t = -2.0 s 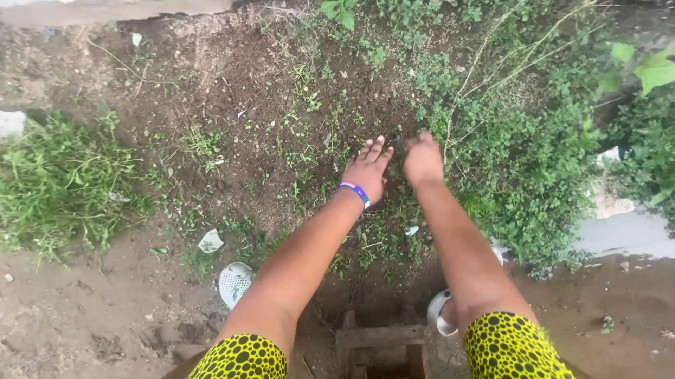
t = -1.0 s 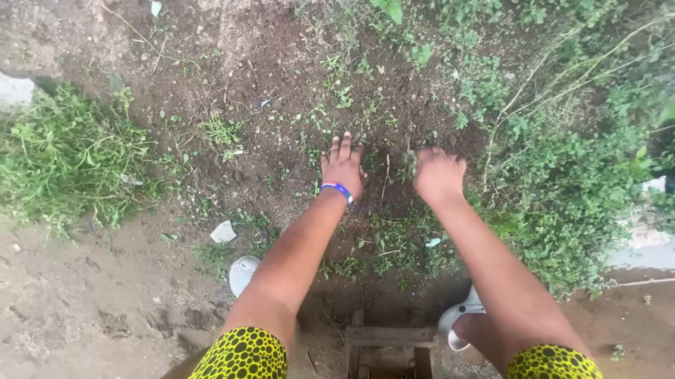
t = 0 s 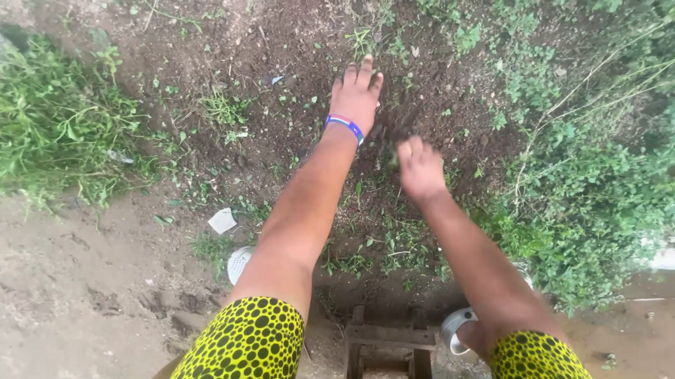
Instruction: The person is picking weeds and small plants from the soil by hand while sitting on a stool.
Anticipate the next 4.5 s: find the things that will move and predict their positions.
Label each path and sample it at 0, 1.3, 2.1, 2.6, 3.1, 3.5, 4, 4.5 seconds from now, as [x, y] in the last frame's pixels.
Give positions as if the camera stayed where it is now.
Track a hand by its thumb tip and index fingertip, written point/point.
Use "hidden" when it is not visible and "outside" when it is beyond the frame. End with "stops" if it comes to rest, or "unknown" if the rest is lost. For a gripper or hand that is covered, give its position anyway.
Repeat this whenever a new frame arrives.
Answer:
handful of green weeds: [391, 158] [429, 50] [436, 138] [445, 149] [474, 179] [484, 234] [278, 174] hidden
left hand: [369, 96]/[381, 71] [365, 70]/[384, 44] unknown
right hand: [410, 158]/[405, 140] [450, 50]/[453, 31] [455, 154]/[452, 123] [453, 159]/[451, 141] [454, 199]/[461, 177] [459, 253]/[467, 224] [272, 196]/[291, 155] [375, 311]/[381, 269]

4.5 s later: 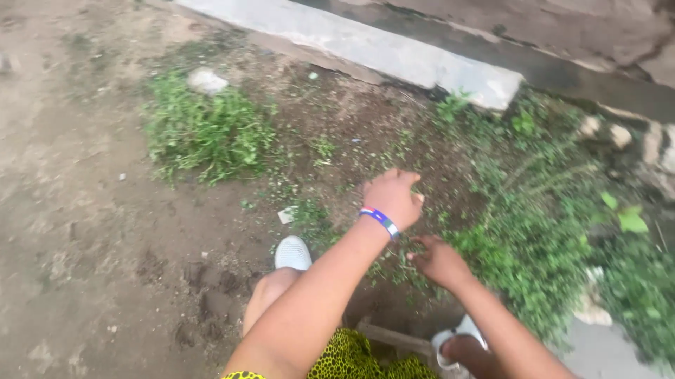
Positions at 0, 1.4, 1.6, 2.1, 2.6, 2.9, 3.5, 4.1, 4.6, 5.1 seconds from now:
left hand: [420, 198]/[417, 180] [412, 215]/[414, 214] [425, 213]/[420, 214] [421, 225]/[411, 215] [420, 236]/[415, 219] [417, 231]/[412, 213] [411, 230]/[404, 213] [401, 224]/[390, 206] [398, 227]/[389, 210] [399, 229]/[387, 211]
right hand: [407, 255]/[410, 236] [473, 280]/[481, 264] [468, 280]/[476, 265] [441, 290]/[446, 271] [426, 248]/[427, 229] [428, 232]/[433, 224] [425, 237]/[423, 236] [385, 224]/[385, 215] [378, 248]/[375, 248] [372, 244]/[369, 239]

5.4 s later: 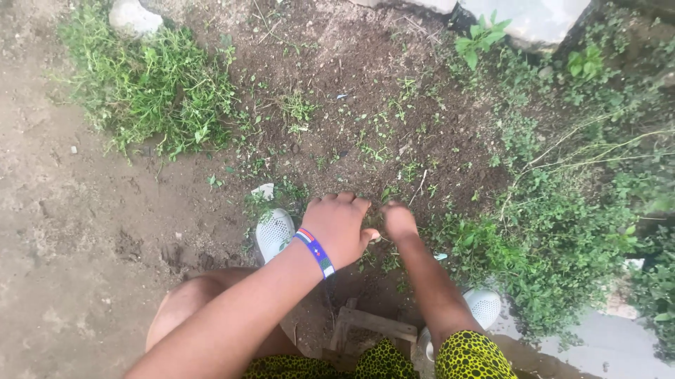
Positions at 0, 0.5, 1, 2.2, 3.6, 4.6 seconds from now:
left hand: [372, 235]/[364, 207] [367, 242]/[358, 213] [369, 246]/[361, 214] [371, 265]/[365, 231] [366, 268]/[359, 238] [379, 276]/[377, 258]
right hand: [388, 211]/[384, 207] [376, 193]/[374, 188] [416, 189]/[417, 183] [403, 202]/[405, 194] [397, 204]/[388, 194] [414, 243]/[418, 247]

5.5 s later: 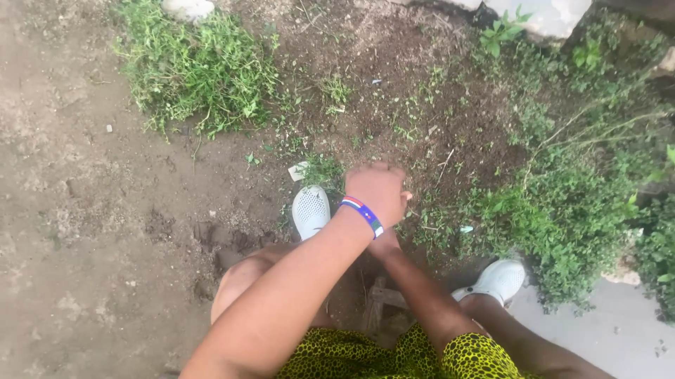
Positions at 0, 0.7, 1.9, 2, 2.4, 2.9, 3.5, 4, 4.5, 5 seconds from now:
small bunch of leafy weeds: hidden hidden hidden hidden hidden hidden [441, 211] [409, 215] [401, 208] [430, 212]
left hand: [405, 197]/[394, 179] [395, 217]/[385, 199] [390, 208]/[378, 189] [390, 209]/[377, 191] [390, 211]/[377, 192] [391, 215]/[386, 185] [393, 231]/[389, 202] [398, 233]/[394, 205] stops
right hand: [353, 223]/[357, 206] [364, 231]/[365, 211] [379, 209]/[385, 207] [379, 210]/[384, 208] [395, 213]/[391, 206] [407, 222]/[416, 212] [436, 216]/[445, 208] [415, 222]/[409, 216] [409, 213]/[403, 208] [438, 215]/[432, 209]

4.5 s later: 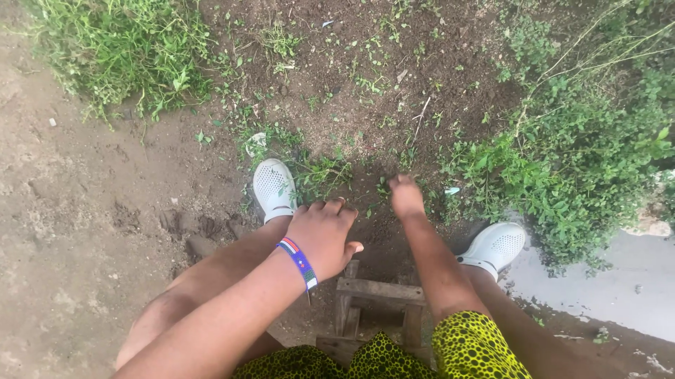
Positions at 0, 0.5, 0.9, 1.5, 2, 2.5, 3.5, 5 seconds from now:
small bunch of leafy weeds: [388, 186] [422, 187] [436, 172] [414, 195] [394, 173] hidden hidden hidden
left hand: [356, 248]/[351, 214] [357, 249]/[353, 214] [357, 249]/[353, 215] [356, 248]/[350, 218] [335, 202]/[334, 145] [234, 108]/[210, 77] [409, 134]/[411, 128] [474, 192]/[448, 198]
right hand: [398, 191]/[391, 185] [431, 190]/[425, 184] [450, 175]/[445, 170] [416, 216]/[415, 207] [399, 183]/[403, 170] [243, 124]/[245, 103] [557, 180]/[570, 169] [488, 205]/[501, 215]

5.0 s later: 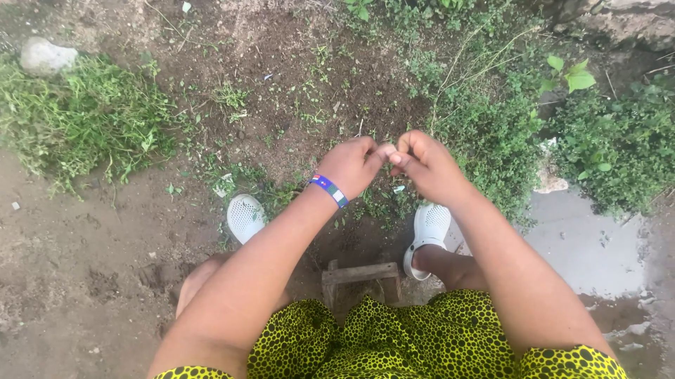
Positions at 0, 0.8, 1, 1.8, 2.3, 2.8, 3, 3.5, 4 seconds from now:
small tuft of weeds: hidden hidden hidden [403, 191] [407, 198] [419, 194] [435, 182] [398, 175] [387, 161]
left hand: [383, 146]/[370, 159] [374, 172]/[363, 141] [364, 183]/[355, 164] [360, 180]/[350, 163] [349, 182]/[340, 166] [347, 180]/[342, 168] [354, 174]/[347, 161] [342, 192]/[334, 174] [354, 189]/[348, 169]
right hand: [394, 153]/[405, 158] [396, 162]/[394, 147] [417, 179]/[416, 176] [407, 196]/[406, 195] [410, 198]/[409, 197] [421, 208]/[421, 203] [429, 193]/[429, 193] [402, 184]/[396, 178] [401, 163]/[393, 163]

